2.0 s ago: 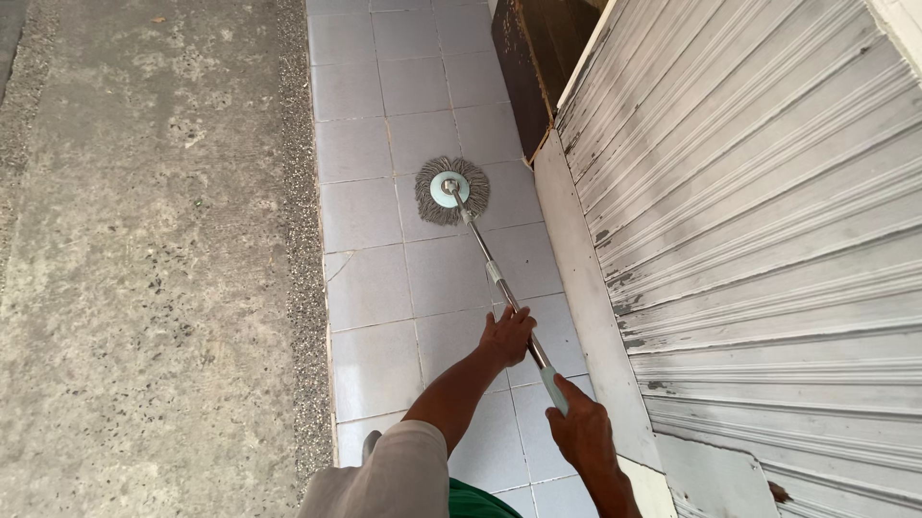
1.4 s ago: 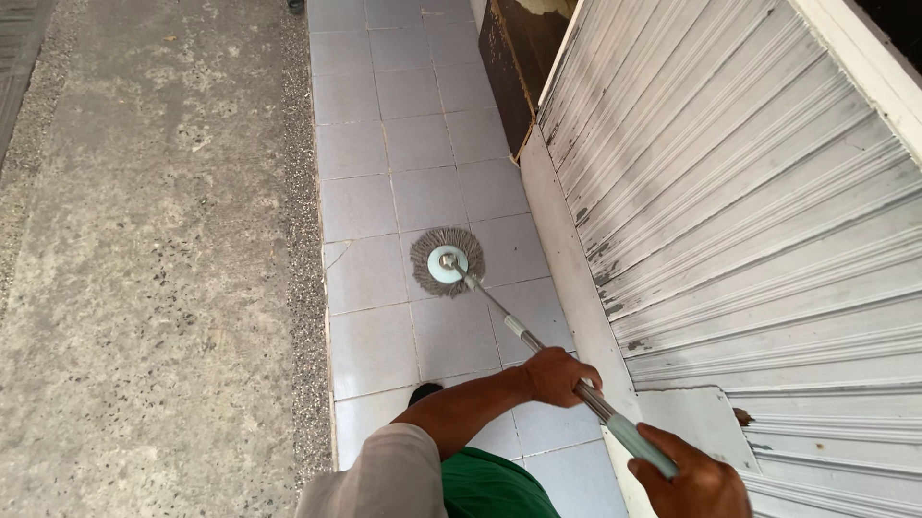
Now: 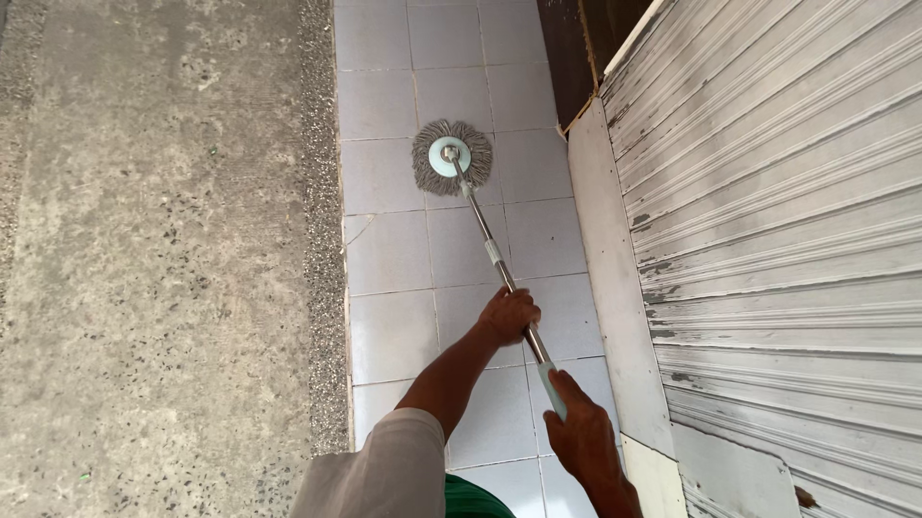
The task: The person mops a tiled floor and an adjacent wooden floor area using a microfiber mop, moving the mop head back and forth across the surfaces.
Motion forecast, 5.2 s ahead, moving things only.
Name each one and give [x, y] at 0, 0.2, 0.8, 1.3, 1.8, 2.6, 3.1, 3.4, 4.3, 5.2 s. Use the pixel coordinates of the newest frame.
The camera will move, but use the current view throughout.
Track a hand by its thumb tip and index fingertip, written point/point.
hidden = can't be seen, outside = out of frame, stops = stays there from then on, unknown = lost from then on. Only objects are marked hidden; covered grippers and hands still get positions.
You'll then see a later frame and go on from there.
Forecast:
spin mop with metal handle and gray head: [493, 252] [500, 299] [538, 440] [494, 358] [451, 243] [490, 387] [467, 368] [434, 299] [458, 370] [473, 367]
left hand: [525, 331]/[530, 324] [549, 377]/[548, 374] outside [546, 444]/[556, 440] [483, 307]/[496, 291] [557, 476]/[567, 473] [530, 448]/[535, 442] [486, 365]/[492, 362] [511, 434]/[520, 424] [521, 441]/[538, 436]
right hand: [549, 416]/[557, 371] [572, 482]/[581, 435] outside outside/[593, 502] [501, 382]/[510, 349] outside outside/[585, 508] [508, 471]/[516, 418] outside/[566, 499] outside/[587, 512]

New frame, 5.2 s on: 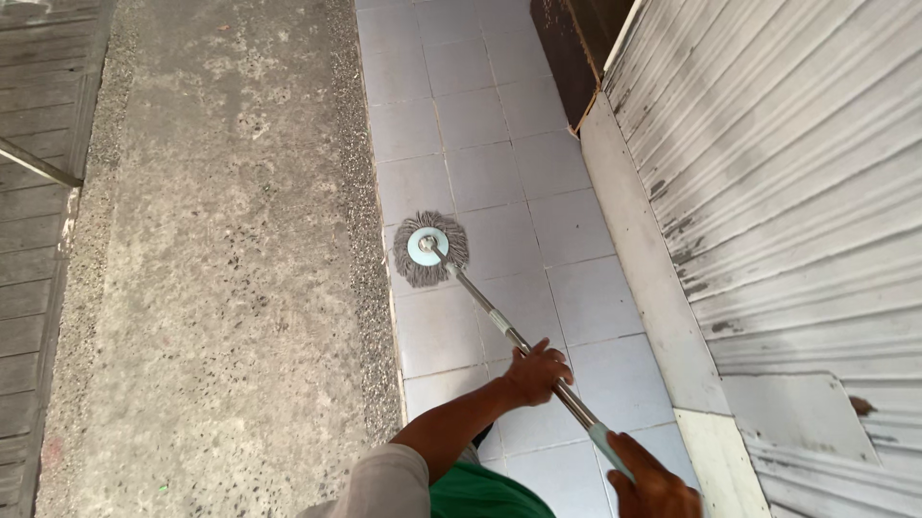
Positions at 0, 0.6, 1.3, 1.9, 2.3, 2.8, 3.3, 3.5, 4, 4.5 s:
spin mop with metal handle and gray head: [498, 319] [492, 275] [624, 467] [618, 434] [566, 329] [586, 343] [681, 501] outside [651, 399] [637, 294]
left hand: [552, 392]/[568, 386] [532, 338]/[539, 313] outside outside/[673, 507] [591, 396]/[602, 375] [623, 412]/[608, 371] outside outside [667, 476]/[682, 459] [629, 361]/[629, 321]
right hand: [610, 476]/[614, 432] [571, 405]/[575, 371] outside outside [654, 507]/[664, 465] outside/[686, 486] outside outside outside [710, 453]/[721, 423]

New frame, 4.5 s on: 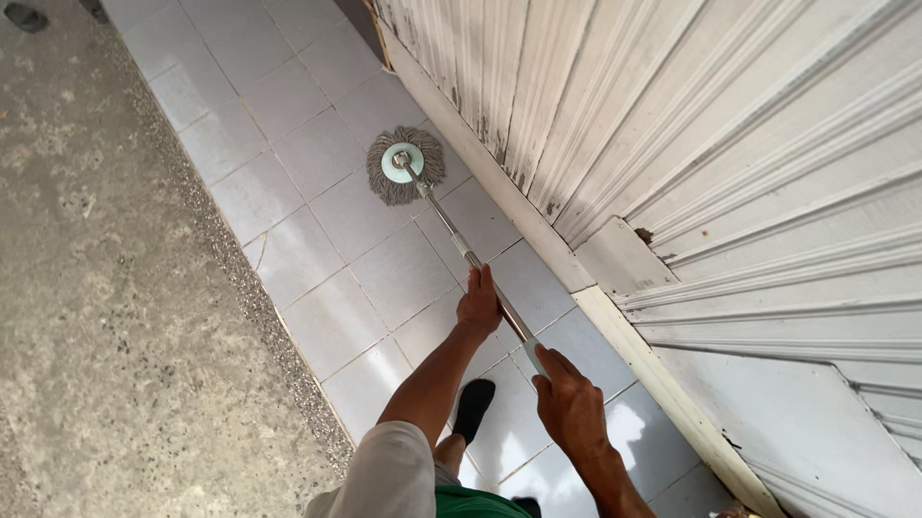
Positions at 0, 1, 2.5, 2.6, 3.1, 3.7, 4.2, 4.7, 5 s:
spin mop with metal handle and gray head: [461, 245] [594, 435] [502, 334] [518, 363] [522, 410] [423, 283] [451, 340] [521, 443] [491, 430]
left hand: [497, 304]/[484, 266] [642, 516]/[638, 481] [561, 398]/[561, 384] [585, 432]/[582, 425] [608, 481]/[619, 477] [476, 337]/[488, 324] [511, 391]/[513, 382] [619, 515]/[620, 505] [577, 490]/[583, 486]
right hand: [538, 380]/[541, 348] outside [622, 513]/[613, 459] outside/[645, 489] outside [512, 428]/[506, 385] [574, 510]/[564, 456] outside outside

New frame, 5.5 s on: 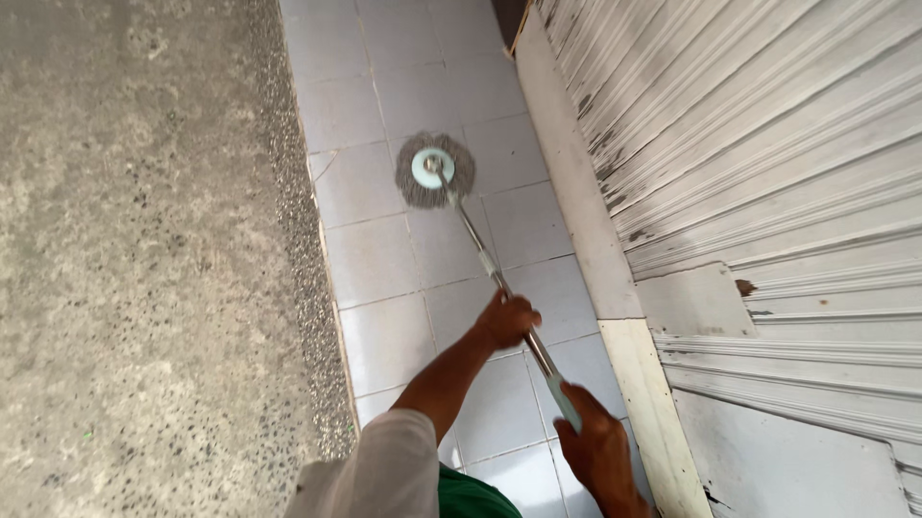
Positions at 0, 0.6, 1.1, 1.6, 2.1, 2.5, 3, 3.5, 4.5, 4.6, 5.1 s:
spin mop with metal handle and gray head: [487, 263] [490, 287] [529, 396] [504, 352] [451, 240] [458, 273] [506, 404] [483, 390] [402, 268] [407, 290] [462, 414]
left hand: [523, 329]/[533, 326] [528, 352]/[533, 337] [609, 481]/[615, 472] [571, 420]/[579, 415] [490, 294]/[499, 277] [496, 326]/[503, 310] [576, 474]/[576, 468] [545, 457]/[555, 450] [445, 323]/[450, 313] [457, 340]/[459, 333] [531, 476]/[531, 470]
right hand: [558, 422]/[566, 384] [578, 451]/[583, 404] outside outside/[633, 483] [526, 382]/[526, 336] [551, 426]/[541, 375] outside outside/[614, 514] [491, 411]/[482, 366] [507, 439]/[493, 387] outside

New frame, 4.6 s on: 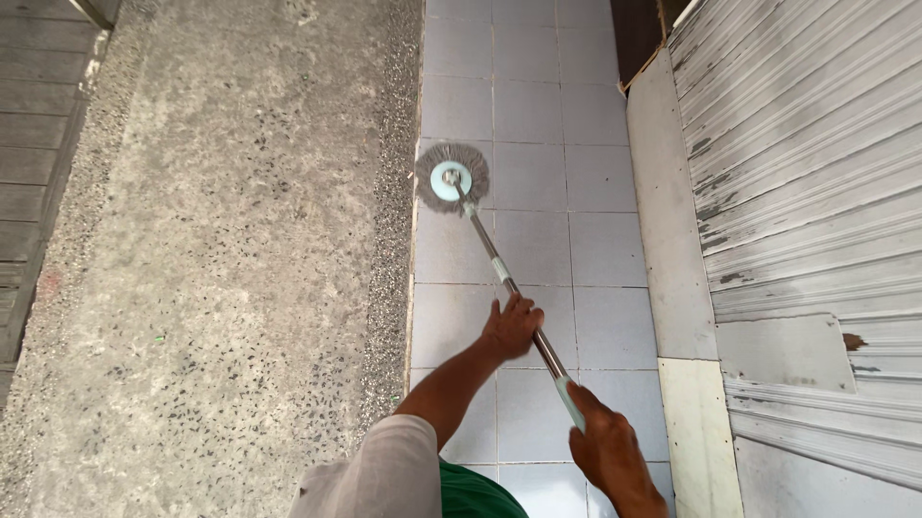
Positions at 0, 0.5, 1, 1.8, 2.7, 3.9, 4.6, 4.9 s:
spin mop with metal handle and gray head: [500, 269] [529, 400] [518, 380] [498, 248] [580, 388] [603, 194] [596, 91] [608, 75]
left hand: [532, 330]/[534, 325] [586, 479]/[586, 473] [564, 458]/[580, 452] [536, 319]/[518, 281] [604, 478]/[607, 430] [627, 311]/[643, 304] [594, 137]/[614, 136] [581, 84]/[589, 95]
right hand: [578, 431]/[574, 378] outside outside/[623, 513] [558, 393]/[570, 358] outside [562, 263]/[578, 230] [526, 145]/[539, 159] [533, 125]/[541, 141]

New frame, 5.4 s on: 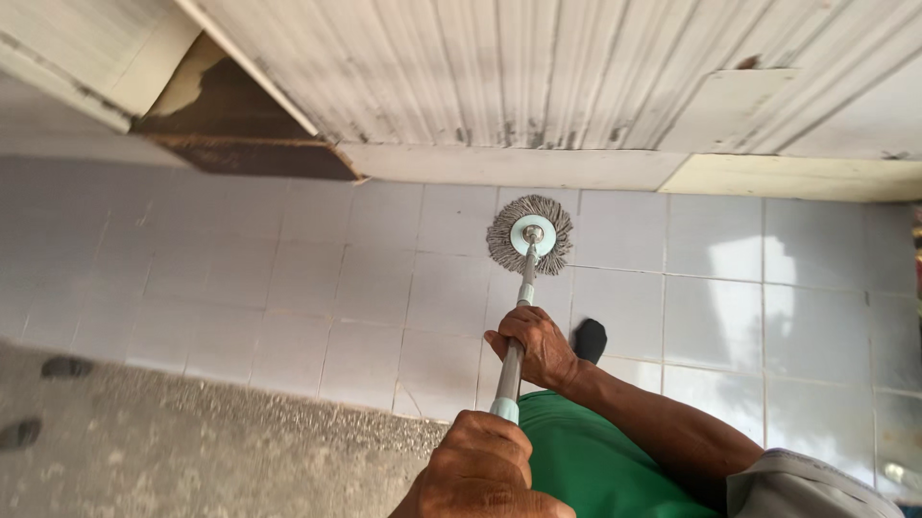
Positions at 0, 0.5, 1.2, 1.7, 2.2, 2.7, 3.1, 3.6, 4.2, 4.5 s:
spin mop with metal handle and gray head: [526, 294] [657, 277] [716, 227] [603, 176] [665, 170] [861, 205] [885, 215] [731, 199] [763, 231] [783, 227]
left hand: [540, 502]/[558, 503] [583, 403]/[624, 414] [603, 291]/[637, 301] [450, 214]/[482, 219] [549, 192]/[564, 194] [785, 227]/[792, 235] [792, 237]/[805, 241] [600, 180]/[623, 179] [646, 226]/[666, 232] [677, 217]/[693, 220]
right hand: [491, 338]/[507, 344] [591, 302]/[603, 314] [627, 244]/[637, 255] [523, 197]/[534, 208] [590, 188]/[599, 203] [747, 213]/[759, 226] [764, 232]/[778, 237] [627, 188]/[641, 201] [668, 223]/[671, 239] [684, 227]/[693, 235]

